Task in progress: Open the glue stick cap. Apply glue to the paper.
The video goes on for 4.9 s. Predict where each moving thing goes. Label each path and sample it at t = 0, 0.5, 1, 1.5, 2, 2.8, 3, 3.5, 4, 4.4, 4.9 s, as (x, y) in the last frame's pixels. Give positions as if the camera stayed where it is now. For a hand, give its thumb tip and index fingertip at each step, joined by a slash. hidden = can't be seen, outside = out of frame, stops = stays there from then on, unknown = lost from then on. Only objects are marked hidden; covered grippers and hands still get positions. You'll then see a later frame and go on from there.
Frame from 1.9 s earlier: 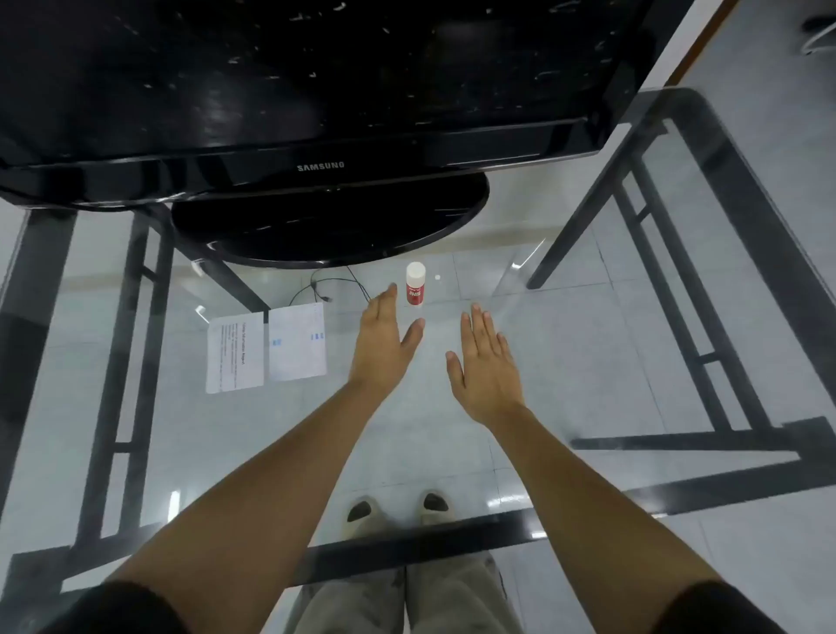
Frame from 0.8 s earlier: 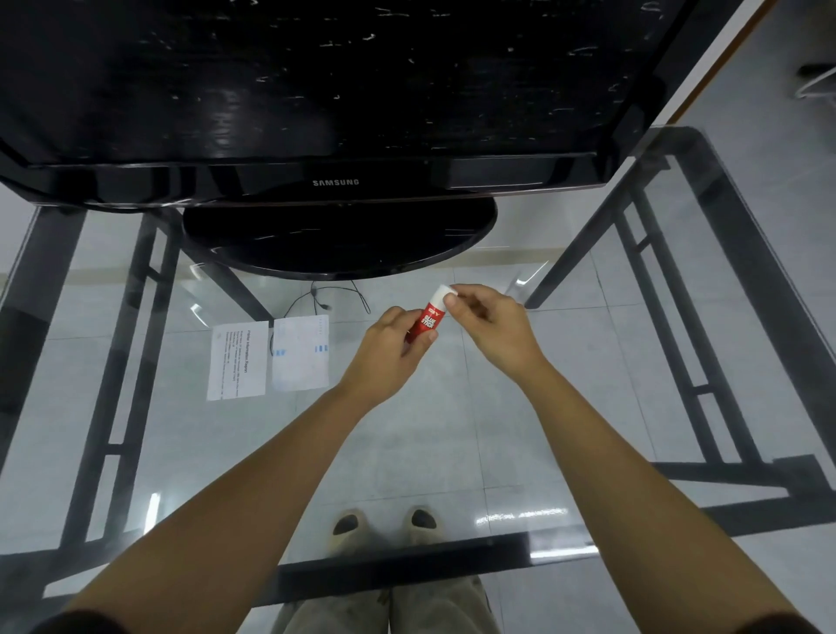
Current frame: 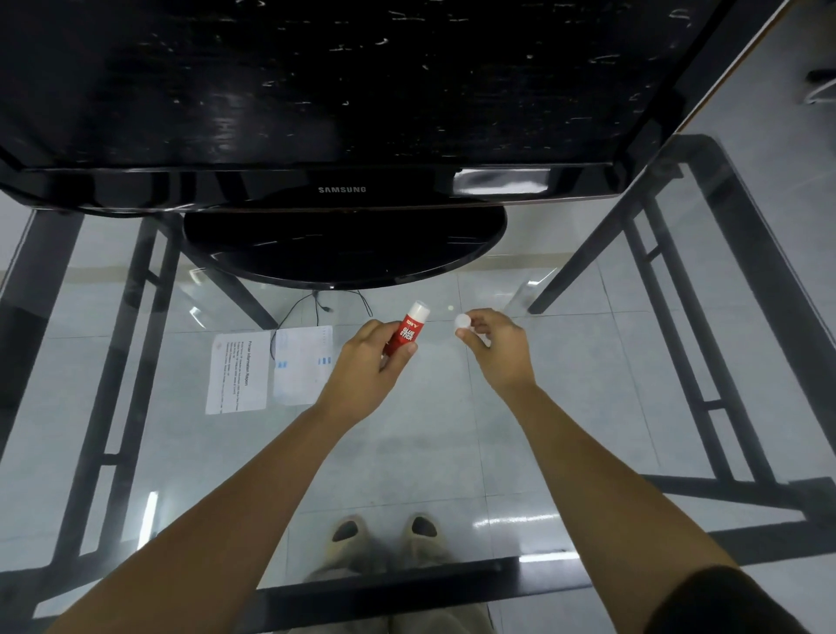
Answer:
red glue stick: (406, 331) (401, 323) (387, 318) (388, 336) (373, 339) (360, 352) (353, 350) (352, 350) (349, 348) (342, 340) (258, 334)
left hand: (411, 342)/(403, 322) (409, 334)/(401, 313) (388, 340)/(382, 320) (369, 363)/(361, 353) (352, 370)/(346, 362) (318, 367)/(331, 368) (329, 380)/(323, 368) (323, 378)/(321, 366) (318, 381)/(313, 359) (316, 378)/(307, 350) (237, 366)/(240, 344)
right hand: (459, 328)/(465, 318) (464, 331)/(479, 302) (398, 314)/(396, 320) (401, 321)/(388, 333) (385, 325)/(376, 335) (369, 334)/(359, 349) (366, 335)/(357, 348) (365, 336)/(354, 347) (361, 335)/(349, 347) (351, 328)/(342, 345) (344, 344)/(359, 323)

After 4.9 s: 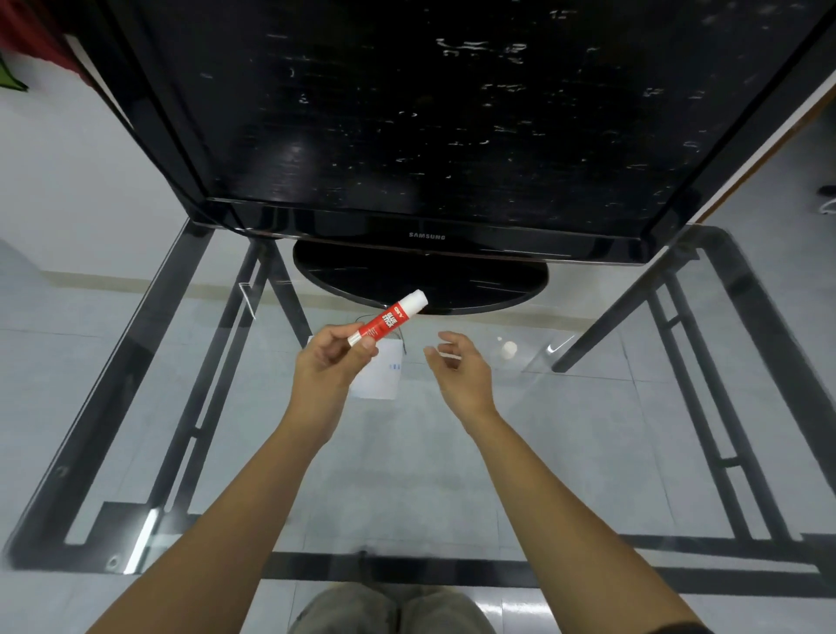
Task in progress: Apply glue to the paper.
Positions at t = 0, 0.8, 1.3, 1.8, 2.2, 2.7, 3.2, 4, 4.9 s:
red glue stick: (388, 320) (333, 324) (379, 358) (383, 372) (393, 375) (404, 397) (411, 385) (408, 358) (424, 361)
white paper with blue marks: (379, 370) (369, 359) (427, 385) (434, 389) stops
left hand: (370, 341)/(369, 328) (318, 343)/(316, 334) (363, 373)/(361, 363) (366, 364)/(372, 362) (408, 388)/(399, 377) (414, 407)/(409, 388) (421, 399)/(415, 384) (419, 371)/(411, 357) (432, 372)/(427, 361)
right hand: (428, 346)/(438, 334) (376, 384)/(392, 358) (442, 412)/(439, 388) (445, 413)/(442, 386) (444, 415)/(447, 385) (441, 416)/(447, 384) (441, 416)/(447, 384) (441, 415)/(446, 384) (443, 416)/(448, 390)

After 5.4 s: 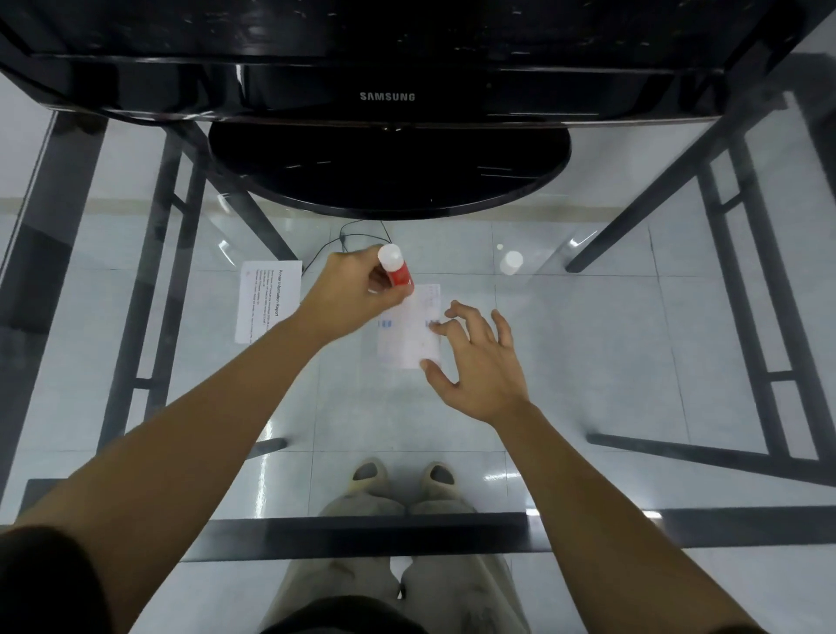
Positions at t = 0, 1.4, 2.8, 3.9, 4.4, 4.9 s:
red glue stick: (396, 268) (427, 275) (418, 333) (419, 299) (412, 299) (394, 288)
left hand: (411, 288)/(402, 273) (437, 295)/(430, 281) (429, 351)/(422, 339) (429, 321)/(427, 304) (422, 321)/(416, 308) (406, 305)/(398, 288)
right hand: (425, 356)/(435, 322) (425, 358)/(436, 326) (436, 358)/(437, 303) (435, 362)/(439, 295) stops

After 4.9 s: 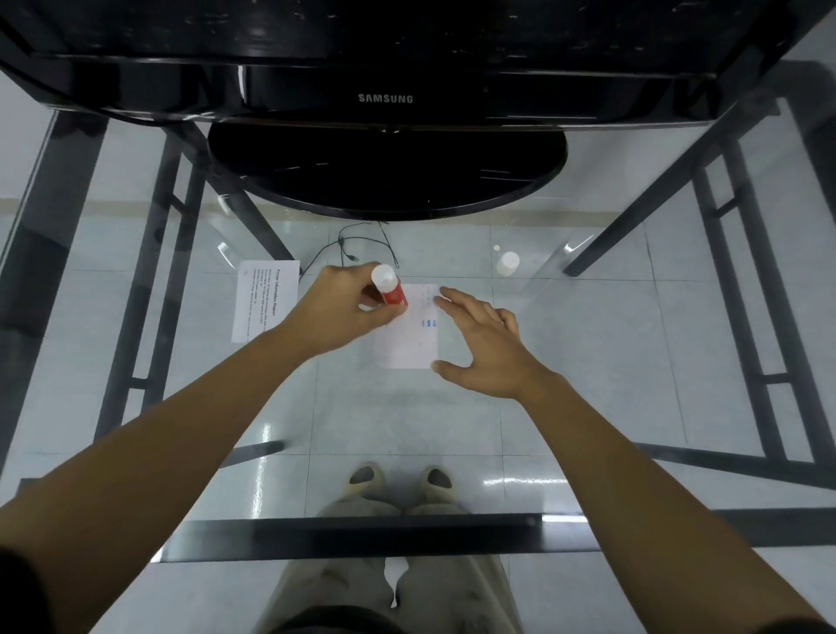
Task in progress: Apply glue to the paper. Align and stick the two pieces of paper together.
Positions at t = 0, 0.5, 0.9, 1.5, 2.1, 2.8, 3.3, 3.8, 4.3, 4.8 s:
red glue stick: (391, 288) (358, 306) (445, 235) (485, 231) stops
white paper with blue marks: (406, 327) (406, 327) (406, 327) (406, 327) (406, 327) (399, 323) (398, 323) (447, 308) (485, 309) (454, 293)
white paper with printed text: (265, 301) (265, 301) (265, 301) (265, 301) (265, 301) (267, 300) (271, 298) (347, 300) (404, 316) (401, 317)
left hand: (403, 304)/(395, 288) (363, 305)/(336, 315) (444, 245)/(424, 249) (489, 248)/(484, 223) (356, 285)/(348, 248) (259, 322)/(241, 297) (260, 324)/(235, 287) (341, 331)/(331, 301) (390, 343)/(385, 310) (377, 296)/(379, 292)
right hand: (433, 361)/(436, 295) (433, 359)/(437, 292) (490, 316)/(509, 285) (493, 321)/(525, 285) (450, 331)/(478, 303) (399, 352)/(439, 309) (404, 352)/(426, 322) (461, 333)/(497, 297) (495, 336)/(501, 314) (466, 324)/(471, 294)

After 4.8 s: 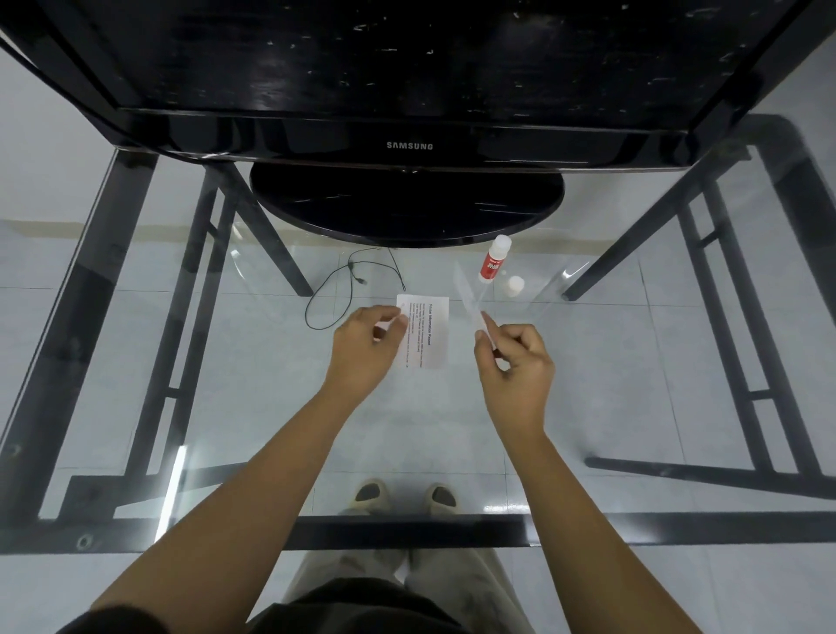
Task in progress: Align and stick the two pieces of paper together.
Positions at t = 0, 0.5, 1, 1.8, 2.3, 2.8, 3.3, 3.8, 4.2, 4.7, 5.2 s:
white paper with blue marks: (473, 309) (416, 322) (420, 345) (423, 329) stops
white paper with printed text: (422, 331) (422, 314) (421, 299) hidden hidden hidden hidden hidden hidden hidden hidden
left hand: (402, 312)/(402, 309) (397, 300)/(400, 303) (402, 320)/(402, 319) (395, 311)/(396, 300) (396, 310)/(393, 296) (395, 311)/(394, 301) (394, 312)/(393, 301) (397, 309)/(389, 287) (409, 313)/(401, 312) (407, 323)/(399, 297) (411, 326)/(397, 288)
right hand: (480, 337)/(484, 311) (407, 354)/(429, 325) (448, 326)/(451, 318) (448, 314)/(454, 305) (448, 311)/(454, 304) (449, 308)/(453, 300) (449, 307)/(453, 299) (447, 309)/(456, 299) (438, 322)/(443, 293) (437, 332)/(442, 296) (439, 331)/(444, 293)

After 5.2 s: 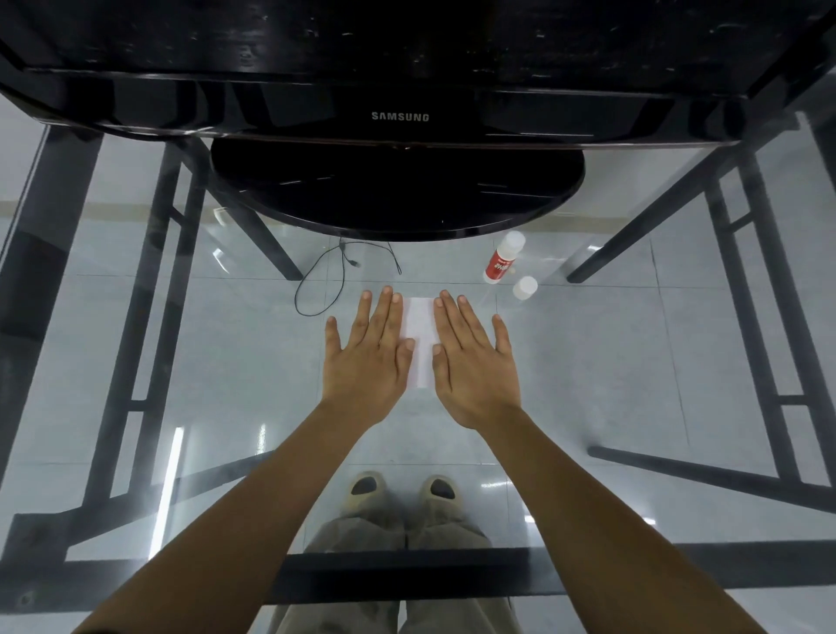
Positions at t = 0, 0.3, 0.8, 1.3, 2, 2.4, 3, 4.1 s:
left hand: (405, 338)/(388, 293) (413, 395)/(410, 342) (407, 411)/(402, 358) (414, 391)/(412, 338) (409, 385)/(409, 332) (399, 352)/(402, 308) (396, 340)/(390, 296) (393, 346)/(387, 301)
right hand: (438, 342)/(444, 297) (438, 343)/(443, 296) (440, 344)/(443, 297) (437, 344)/(444, 298) (436, 345)/(442, 298) (439, 344)/(443, 298) (437, 345)/(442, 298) (437, 388)/(424, 341)

